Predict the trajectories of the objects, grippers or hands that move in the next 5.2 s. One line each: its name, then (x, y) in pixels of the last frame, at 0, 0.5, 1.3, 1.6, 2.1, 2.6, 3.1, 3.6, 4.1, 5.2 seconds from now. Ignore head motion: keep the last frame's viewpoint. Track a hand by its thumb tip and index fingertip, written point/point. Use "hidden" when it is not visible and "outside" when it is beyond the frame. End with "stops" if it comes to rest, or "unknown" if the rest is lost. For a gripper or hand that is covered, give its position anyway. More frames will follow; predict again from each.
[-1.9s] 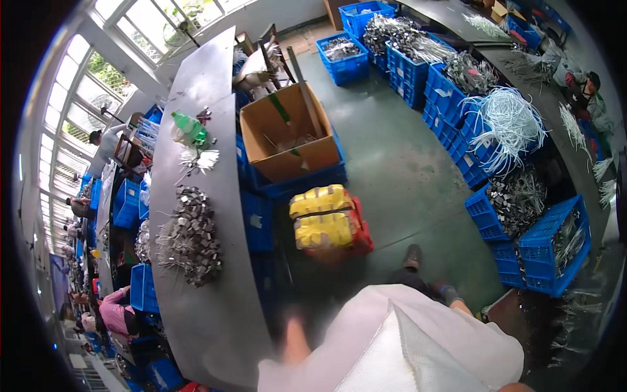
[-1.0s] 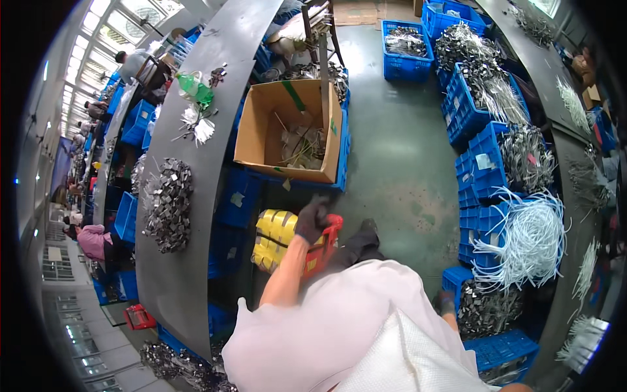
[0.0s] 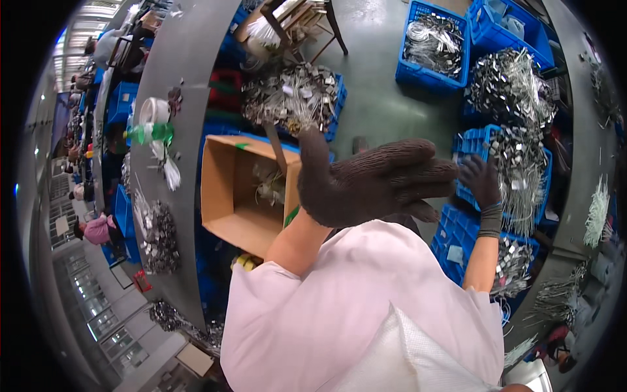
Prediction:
blue plastic bin of black tubes: hidden hidden hidden hidden hidden hidden hidden outside outside (431, 17)
left hand: (304, 130)/(427, 143) outside outside outside outside outside unknown
right hand: (490, 163)/(470, 157) (532, 2)/outside outside outside outside outside unknown

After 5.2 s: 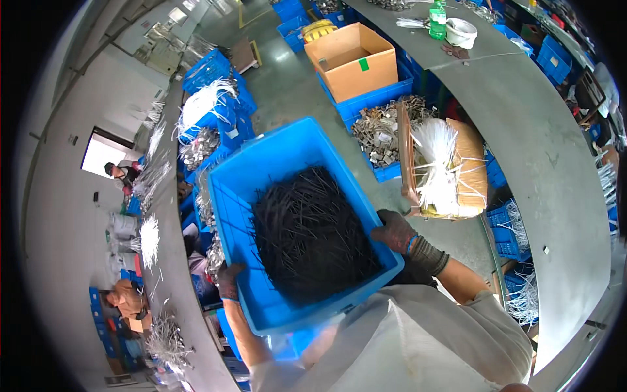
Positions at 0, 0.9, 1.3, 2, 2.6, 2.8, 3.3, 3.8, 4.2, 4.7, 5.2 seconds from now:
blue plastic bin of black tubes: (304, 225) (247, 136) (243, 108) (231, 68) (268, 20) (276, 8) outside outside outside stops
left hand: (238, 264)/(238, 261) (193, 141)/(195, 143) (196, 110)/(197, 112) (198, 59)/(198, 61) (241, 11)/(242, 11) outside outside outside outside stops
right hand: (372, 231)/(374, 218) (273, 102)/(279, 103) (263, 74)/(268, 75) (251, 40)/(255, 43) (277, 10)/(281, 11) (283, 1)/(287, 2) outside outside outside outside outside

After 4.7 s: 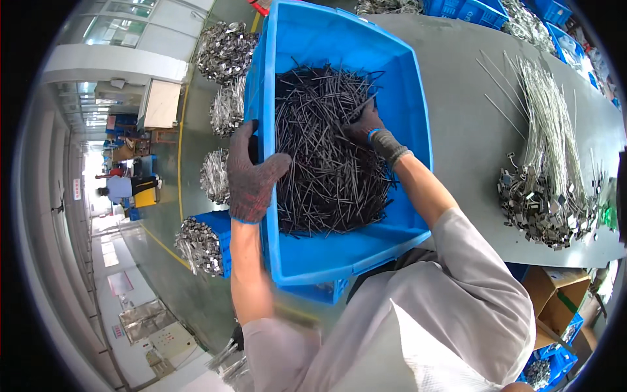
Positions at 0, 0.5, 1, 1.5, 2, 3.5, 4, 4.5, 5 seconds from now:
blue plastic bin of black tubes: (338, 145) (343, 145) (346, 147) (346, 148) (343, 152) (337, 151) (332, 165) (337, 202) (271, 279)
bunch of thin black tubes: hidden (361, 91) (423, 87) (449, 111) (453, 120) (454, 121) (449, 120) stops
left hand: (287, 157)/(257, 126) (290, 157)/(257, 122) (301, 148)/(267, 116) (297, 148)/(261, 115) (281, 150)/(251, 119) (260, 163)/(243, 143) (250, 193)/(241, 170) (295, 247)/(295, 246) (271, 321)/(268, 314)
right hand: (339, 124)/(368, 101) (366, 123)/(362, 109) (412, 119)/(407, 105) (457, 115)/(452, 105) (471, 108)/(476, 102) (478, 128)/(477, 102) (413, 175)/(416, 161) (401, 190)/(401, 173) (279, 276)/(278, 263)

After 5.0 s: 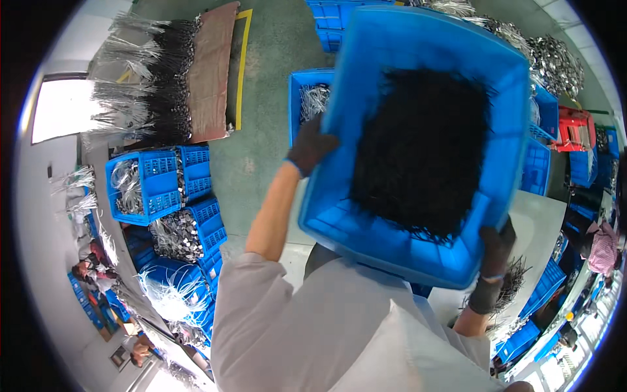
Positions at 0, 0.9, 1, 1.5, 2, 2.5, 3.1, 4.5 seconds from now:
blue plastic bin of black tubes: (421, 147) (322, 115) (324, 113) (329, 108) (314, 114) (339, 103) stops
bunch of thin black tubes: (509, 284) (509, 284) (509, 284) (509, 284) (509, 284) (509, 284) (509, 284) (493, 292)
left hand: (336, 143)/(336, 123) (274, 131)/(266, 123) (274, 129)/(265, 120) (278, 159)/(267, 153) (265, 177)/(256, 170) (285, 144)/(278, 142) (455, 276)/(460, 273) (496, 306)/(494, 307)
right hand: (487, 229)/(490, 214) (373, 151)/(377, 143) (379, 157)/(382, 148) (417, 247)/(416, 246) (402, 267)/(402, 263) (422, 259)/(425, 252) (405, 321)/(408, 319) (387, 302)/(386, 304)

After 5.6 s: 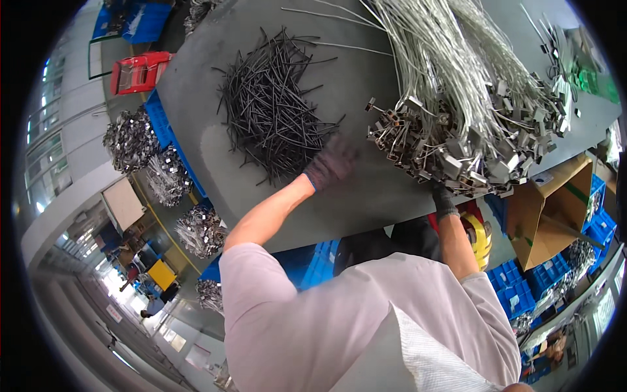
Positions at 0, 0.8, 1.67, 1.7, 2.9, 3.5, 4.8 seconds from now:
bunch of thin black tubes: (274, 108) (267, 96) (269, 100) (269, 100) (277, 112) stops
green plastic bottle: (593, 80) (593, 80) (593, 80) (596, 82) (542, 176) (554, 195) (547, 211)
left hand: (354, 167)/(358, 160) (353, 52)/(351, 63) (349, 29)/(336, 23) (343, 31)/(329, 26) (555, 210)/(557, 197) (571, 224)/(577, 204) (558, 247)/(565, 230)
right hand: (429, 174)/(435, 168) (496, 230)/(498, 222) unknown

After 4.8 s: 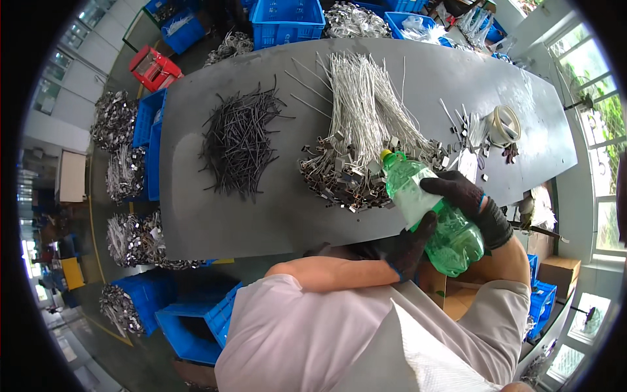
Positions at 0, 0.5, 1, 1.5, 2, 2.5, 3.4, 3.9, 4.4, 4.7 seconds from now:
red stool with yellow taped cushion: (371, 293) (371, 293) (371, 293) (371, 293) hidden hidden (361, 310) (351, 306) (318, 306) (344, 286)
green plastic bottle: (429, 212) (442, 198) (470, 211) (515, 170) stops
bundle of silver wires with metal ends: (362, 137) (362, 137) (362, 137) (362, 137) (362, 137) (377, 145) (386, 126) stops
left hand: (432, 210)/(445, 214) (450, 207)/(448, 208) (458, 233)/(458, 200) (359, 189)/(358, 184) (274, 175)/(280, 172) (333, 167)/(320, 161) (349, 332)/(362, 330) (328, 317)/(341, 325) (303, 300)/(304, 312) (307, 308)/(306, 316)
right hand: (433, 184)/(427, 185) (458, 184)/(446, 178) (489, 193)/(488, 189) (528, 159)/(528, 162) (442, 199)/(438, 199) (438, 173)/(427, 168) (356, 223)/(354, 224) (351, 223)/(353, 226) (291, 130)/(297, 125) (289, 98)/(297, 89)

